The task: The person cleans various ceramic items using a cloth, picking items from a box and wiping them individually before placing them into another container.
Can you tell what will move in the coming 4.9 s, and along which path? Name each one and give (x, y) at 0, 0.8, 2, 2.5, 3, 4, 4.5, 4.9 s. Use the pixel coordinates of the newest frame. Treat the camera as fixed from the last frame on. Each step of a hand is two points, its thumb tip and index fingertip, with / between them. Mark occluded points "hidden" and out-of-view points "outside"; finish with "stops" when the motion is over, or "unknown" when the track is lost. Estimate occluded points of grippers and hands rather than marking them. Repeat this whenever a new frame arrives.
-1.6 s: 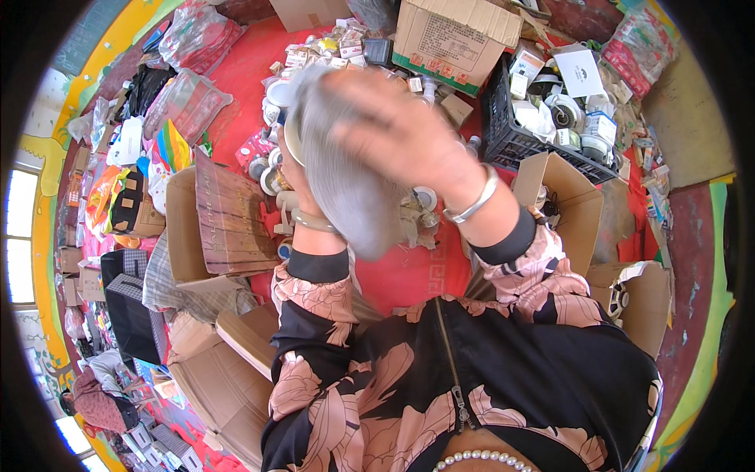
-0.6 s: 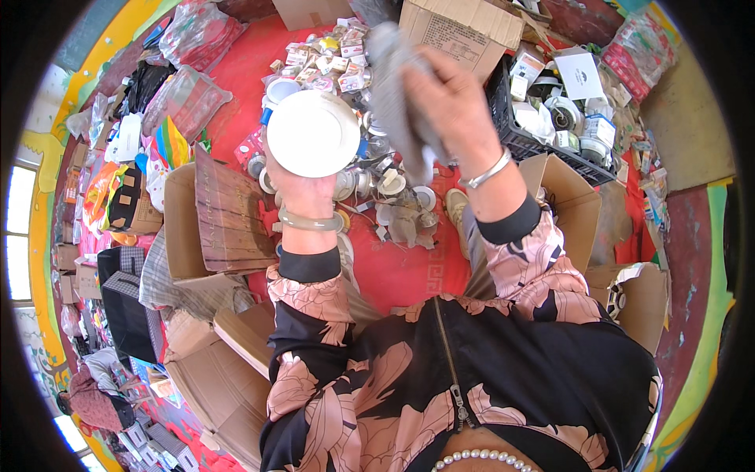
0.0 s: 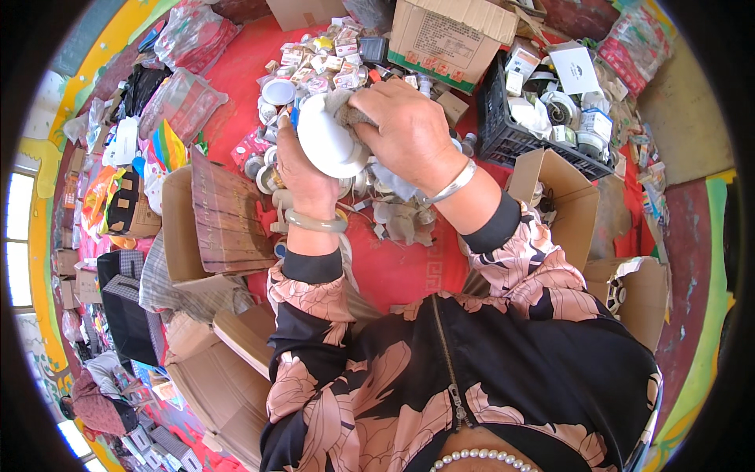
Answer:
gray cleaning cloth: (352, 114) (457, 139) (364, 162) (364, 157) (362, 164) (311, 118) (371, 122) (315, 94)
white round downlight with blue clips: (329, 136) (332, 136) (336, 138) (334, 136) (325, 137) (332, 153) (348, 143) (335, 149)
left hand: (286, 123)/(303, 103) (293, 123)/(315, 110) (334, 129)/(306, 113) (330, 126)/(313, 114) (316, 129)/(310, 107) (309, 121)/(321, 100) (322, 129)/(322, 111) (333, 138)/(331, 114)
right hand: (360, 127)/(364, 113) (365, 145)/(366, 140) (365, 142)/(365, 129) (365, 131)/(366, 121) (365, 111)/(369, 96) (329, 132)/(326, 98) (369, 92)/(372, 104) (361, 91)/(349, 97)

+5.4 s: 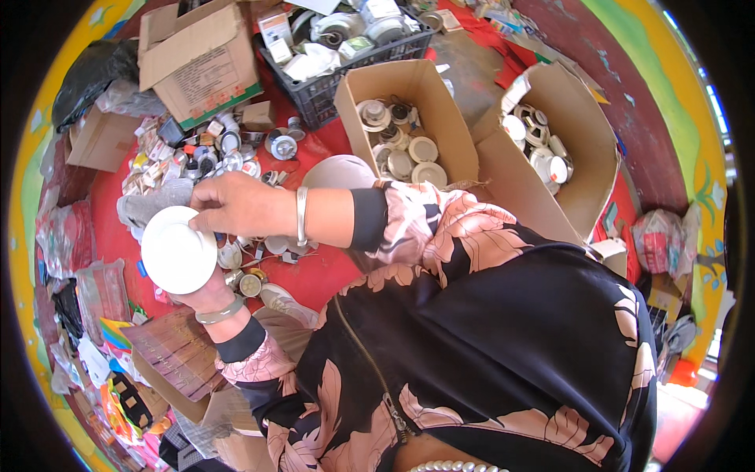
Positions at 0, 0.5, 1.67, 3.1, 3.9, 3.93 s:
gray cleaning cloth: (151, 206) (173, 256) (201, 245) (233, 154) (230, 167) (227, 169)
white round downlight with blue clips: (179, 249) (414, 68) (404, 197) hidden hidden hidden
left hand: (196, 230)/(159, 225) (143, 283)/(151, 284) (170, 258)/(177, 260) (285, 261)/(283, 261) (271, 252)/(275, 247) (263, 253)/(267, 245)
right hand: (196, 227)/(203, 217) (439, 74)/(440, 75) (410, 182)/(409, 182) (220, 105)/(213, 113) (210, 133)/(204, 144) (208, 134)/(203, 146)

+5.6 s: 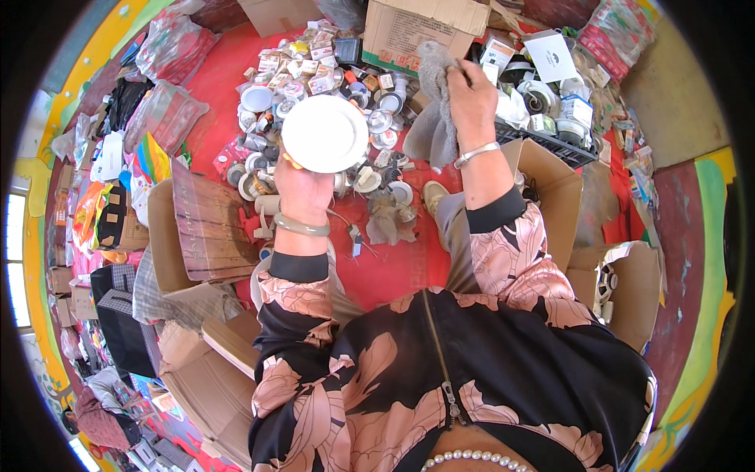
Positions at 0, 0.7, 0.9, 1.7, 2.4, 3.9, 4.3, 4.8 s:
gray cleaning cloth: (433, 109) (341, 142) (406, 180) (349, 134) (404, 141) (385, 179) (335, 122) (391, 151)
white round downlight with orange clips: (324, 135) (343, 145) (335, 141) (334, 145) (352, 146) (356, 152) (343, 160) (329, 137)
left hand: (294, 135)/(308, 113) (352, 148)/(335, 121) (311, 133)/(315, 116) (298, 131)/(318, 120) (324, 126)/(345, 122) (328, 130)/(348, 126) (319, 135)/(331, 125) (288, 127)/(309, 114)
right hand: (454, 68)/(451, 65) (365, 147)/(353, 141) (398, 142)/(391, 141) (359, 149)/(353, 133) (420, 81)/(401, 74) (367, 106)/(360, 103) (353, 129)/(345, 121) (415, 78)/(406, 66)

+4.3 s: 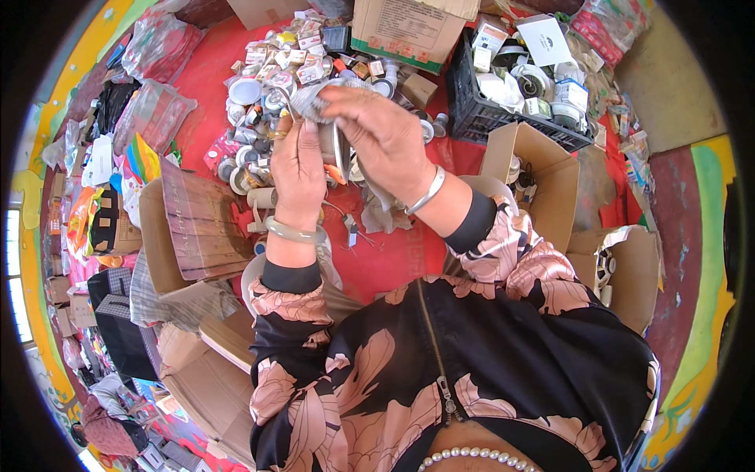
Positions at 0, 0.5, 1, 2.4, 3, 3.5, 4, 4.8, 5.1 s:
gray cleaning cloth: (324, 109) (384, 136) (289, 128) (362, 114) (360, 139) (399, 121) (325, 110) (391, 155) (308, 118)
white round downlight with orange clips: (335, 147) (319, 124) (287, 126) (303, 107) (322, 128) (299, 114) (321, 120) (298, 124) (299, 121)
left hand: (308, 122)/(321, 112) (277, 116)/(298, 102) (268, 125)/(290, 109) (255, 127)/(292, 89) (285, 118)/(318, 92) (279, 129)/(271, 93) (346, 140)/(304, 92) (255, 133)/(288, 97) (306, 141)/(287, 100)
right hand: (344, 115)/(336, 106) (408, 60)/(397, 49) (338, 153)/(305, 140) (343, 142)/(339, 123) (346, 121)/(331, 88) (428, 83)/(429, 62) (350, 137)/(341, 99) (377, 118)/(364, 95) (330, 153)/(315, 131)

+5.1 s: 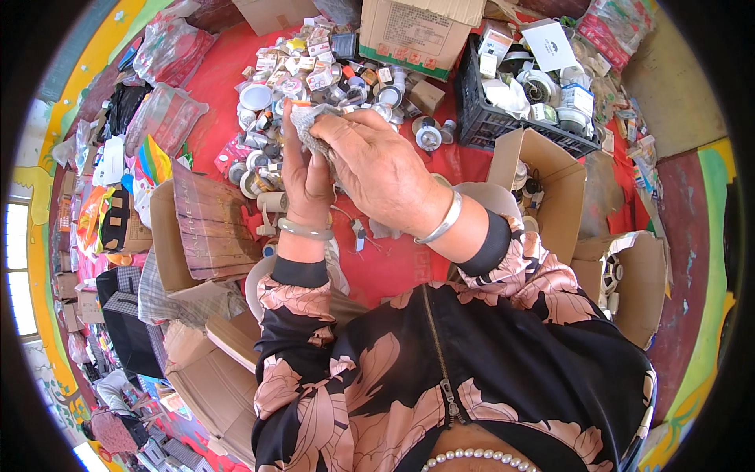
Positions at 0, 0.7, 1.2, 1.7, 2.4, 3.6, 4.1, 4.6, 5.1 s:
gray cleaning cloth: (311, 125) (319, 153) (394, 181) (415, 163) (398, 167) (319, 148) (351, 120) (429, 170) (346, 138)
white round downlight with orange clips: (304, 127) (345, 187) (344, 183) (312, 158) (304, 128) (302, 127) (311, 133) (282, 161) (327, 179)
left hand: (310, 147)/(294, 107) (290, 164)/(332, 133) (297, 166)/(337, 140) (263, 150)/(321, 117) (274, 129)/(292, 103) (256, 135)/(298, 104) (259, 131)/(307, 102) (215, 173)/(276, 106) (270, 169)/(329, 133)
right hand: (332, 159)/(318, 137) (379, 157)/(345, 155) (396, 133)/(363, 134) (411, 109)/(383, 107) (385, 121)/(363, 106) (343, 158)/(324, 156) (369, 132)/(353, 126) (434, 101)/(404, 85) (377, 152)/(357, 143)

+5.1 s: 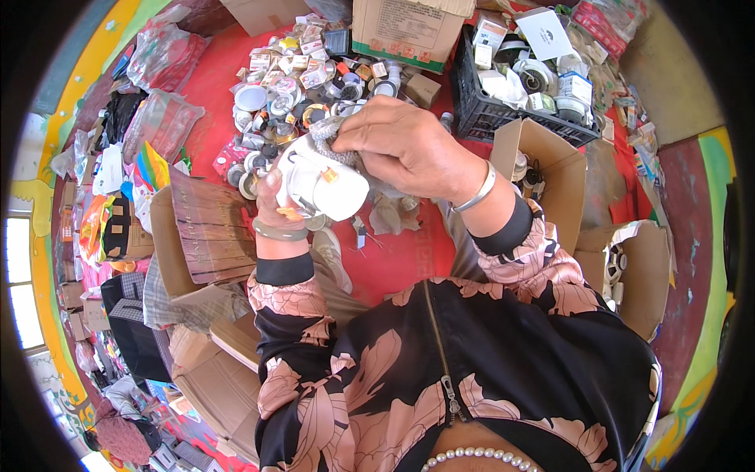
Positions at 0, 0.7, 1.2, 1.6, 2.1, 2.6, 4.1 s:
gray cleaning cloth: (336, 138) (404, 188) (327, 117) (427, 157) (372, 192) (370, 166) (373, 128)
white round downlight with orange clips: (321, 179) (354, 193) (324, 141) (281, 141) (326, 140) (338, 140) (297, 131)
left hand: (262, 173)/(322, 133) (311, 158)/(351, 139) (300, 127)/(316, 107) (235, 141)/(276, 109) (286, 132)/(321, 109) (315, 129)/(337, 113) (244, 140)/(296, 107)
right hand: (368, 151)/(347, 143) (381, 151)/(359, 155) (372, 133)/(342, 127) (409, 86)/(386, 70) (346, 113)/(340, 94) (356, 101)/(350, 90) (385, 124)/(374, 117)

